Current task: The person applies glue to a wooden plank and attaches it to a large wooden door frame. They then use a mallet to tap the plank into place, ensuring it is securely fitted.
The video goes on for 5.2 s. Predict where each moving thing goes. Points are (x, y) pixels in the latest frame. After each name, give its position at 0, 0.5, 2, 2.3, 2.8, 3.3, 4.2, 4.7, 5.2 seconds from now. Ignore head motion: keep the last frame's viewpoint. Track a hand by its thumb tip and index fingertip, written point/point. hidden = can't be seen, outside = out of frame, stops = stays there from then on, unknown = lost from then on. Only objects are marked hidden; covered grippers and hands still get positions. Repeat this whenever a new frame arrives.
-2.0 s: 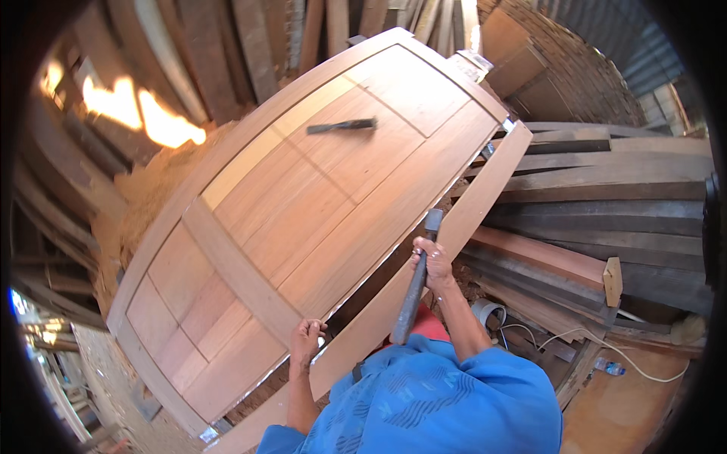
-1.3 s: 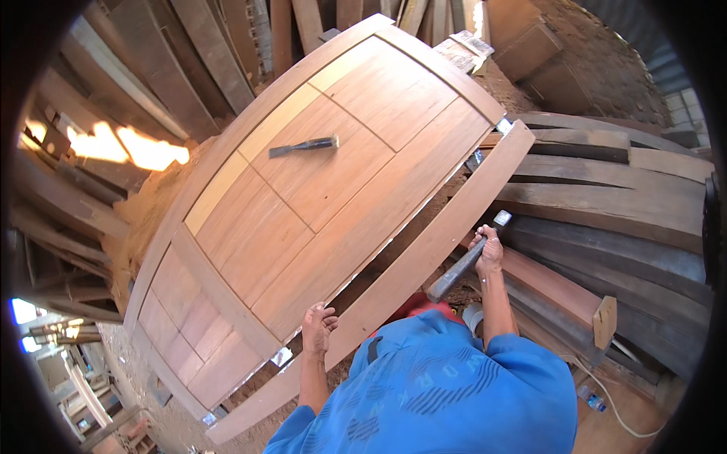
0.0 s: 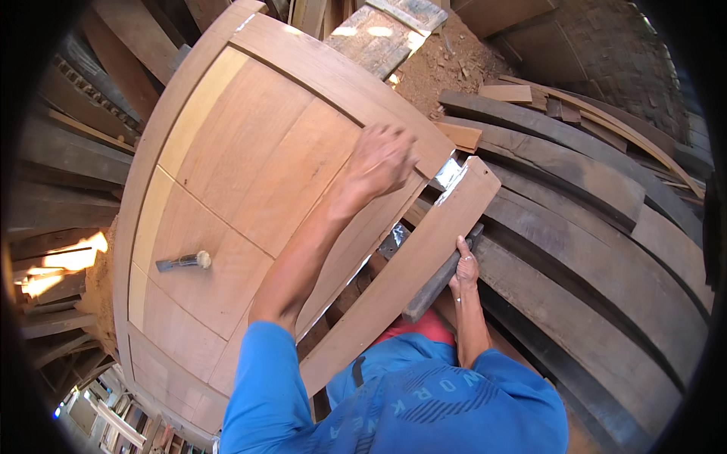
dark metal mallet: (443, 276) (449, 274) (465, 250) (470, 247) (469, 248) (501, 206) (446, 134) stops
long wooden plank: (392, 291) (390, 292) (378, 313) (389, 299) (380, 307) (366, 323) (392, 332) (390, 339) (389, 333)
left hand: (412, 158)/(411, 141) (436, 128)/(422, 135) (431, 135)/(420, 141) (446, 132)/(426, 140) (450, 117)/(443, 115) (319, 355)/(345, 364) (317, 384)/(328, 364) stops
right hand: (460, 238)/(450, 232) (463, 236)/(456, 226) (476, 213)/(473, 207) (478, 212)/(475, 204) (477, 211)/(476, 205) (493, 168)/(494, 157) (416, 114)/(421, 117) (416, 113)/(426, 117) (414, 112)/(420, 118)

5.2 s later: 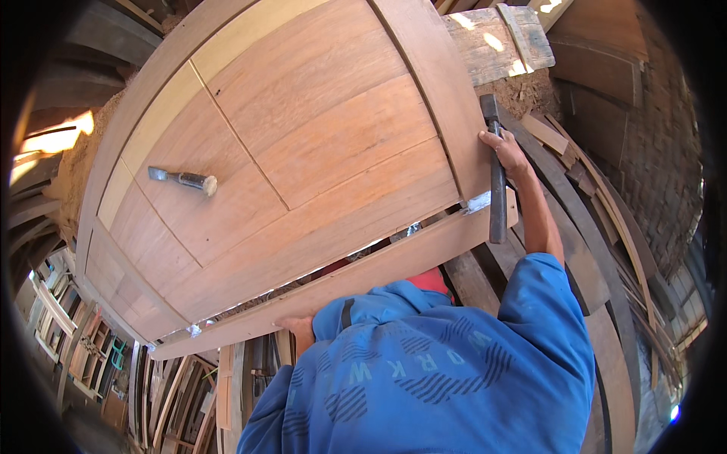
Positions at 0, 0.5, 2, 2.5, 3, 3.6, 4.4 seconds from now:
dark metal mallet: (496, 167) (514, 249) (382, 301) (349, 311) (311, 321) (279, 351) (249, 364)
long wooden plank: (338, 284) (341, 267) (284, 248) (284, 248) (284, 248) (307, 293) (299, 303)
left hand: (269, 325)/(285, 307) (266, 317)/(284, 302) (219, 334)/(230, 333) (191, 351)/(195, 348) (206, 337)/(208, 333) (186, 293)/(189, 285) (187, 286)/(191, 278)
right hand: (482, 134)/(483, 140) (523, 223)/(519, 229) (375, 287)/(378, 296) (345, 300)/(344, 306) (302, 305)/(303, 311) (273, 329)/(275, 330) (246, 351)/(248, 347)

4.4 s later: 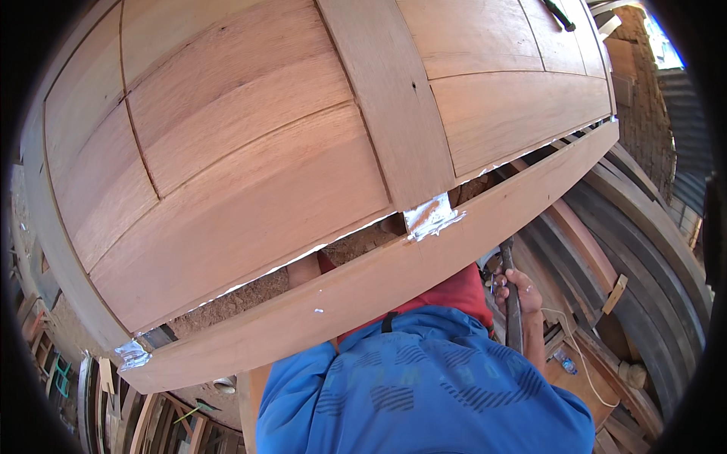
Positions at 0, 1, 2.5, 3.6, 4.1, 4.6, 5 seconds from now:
dark metal mallet: (512, 297) (509, 297) (476, 275) (324, 360) (302, 352) (319, 378) (321, 391)
long wooden plank: (443, 252) (442, 236) (411, 235) stops
left hand: (292, 201)/(302, 187) (298, 207)/(307, 193) (288, 333)/(299, 323) (97, 313)/(116, 296) stops
right hand: (509, 269)/(498, 270) (506, 263)/(499, 268) (464, 249)/(466, 257) (331, 340)/(323, 323) (312, 331)/(306, 318) (330, 353)/(327, 353) (331, 364)/(327, 368)

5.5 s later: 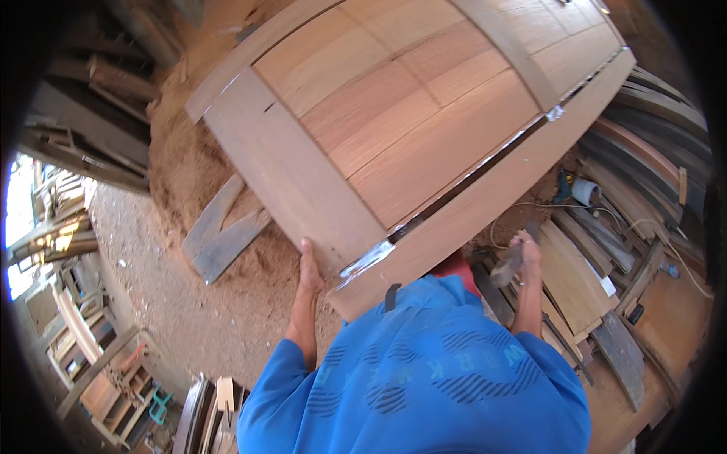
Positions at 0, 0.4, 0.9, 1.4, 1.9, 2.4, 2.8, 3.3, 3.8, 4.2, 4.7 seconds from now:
dark metal mallet: (513, 257) (516, 262) (531, 213) (556, 232) (587, 217) (598, 201) (597, 146) (597, 121) (598, 118) (616, 151) (610, 119)
left hand: (305, 241)/(321, 234) (301, 239)/(318, 234) (300, 240)/(287, 246) (521, 190)/(518, 158) (540, 108)/(541, 89) (554, 112)/(556, 92) (552, 118)/(550, 92) (550, 120)/(547, 96) unknown
right hand: (517, 230)/(515, 236) (526, 239)/(519, 244) (534, 191)/(532, 196) (559, 214)/(554, 218) (589, 202)/(588, 203) (601, 184)/(600, 186) (595, 133)/(593, 135) (598, 112)/(598, 115) (601, 111)/(601, 114) (617, 140)/(613, 142) (611, 111)/(610, 113)

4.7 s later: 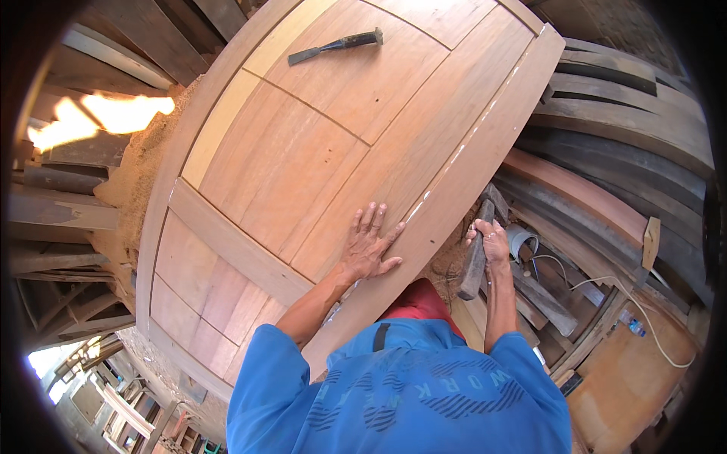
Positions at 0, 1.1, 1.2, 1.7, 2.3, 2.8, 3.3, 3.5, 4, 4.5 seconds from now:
dark metal mallet: (482, 241) (547, 213) (534, 184) (517, 173) (522, 190) (506, 193) (481, 244) (497, 250) (475, 265) (503, 297)
left hand: (400, 261)/(402, 225) (440, 186)/(434, 159) (438, 187)/(434, 160) (435, 184)/(433, 159) (453, 177)/(449, 155) (451, 162)/(442, 158) (349, 262)/(363, 243) (342, 261)/(363, 244) (335, 253)/(328, 229) (320, 272)/(301, 251)
right hand: (487, 223)/(486, 225) (551, 193)/(549, 196) (534, 163)/(534, 167) (519, 153)/(518, 157) (515, 183)/(515, 169) (500, 185)/(502, 181) (485, 220)/(484, 225) (496, 231)/(492, 236) (469, 240)/(465, 248) (504, 277)/(499, 282)

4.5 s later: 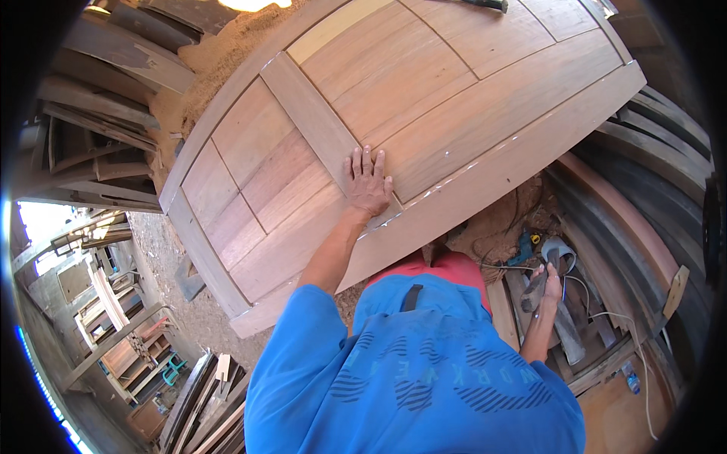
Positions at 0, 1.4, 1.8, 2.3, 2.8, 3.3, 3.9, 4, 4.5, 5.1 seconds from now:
dark metal mallet: (542, 280) (476, 284) (471, 275) (467, 274) (468, 268) (472, 271) (474, 278) (483, 280) (461, 261) (439, 240)
left hand: (389, 180)/(379, 153) (381, 205)/(394, 190) (384, 205)/(394, 191) (382, 203)/(393, 190) (381, 202)/(393, 188) (383, 199)/(392, 185) (383, 200)/(392, 186) (383, 200)/(392, 186) (383, 197)/(391, 177) (383, 197)/(391, 178)
right hand: (548, 260)/(543, 264) (488, 267)/(476, 262) (480, 254)/(475, 258) (473, 252)/(472, 253) (472, 257)/(473, 258) (483, 258)/(477, 258) (480, 264)/(476, 268) (486, 267)/(482, 271) (453, 258)/(461, 253) (427, 250)/(434, 229)

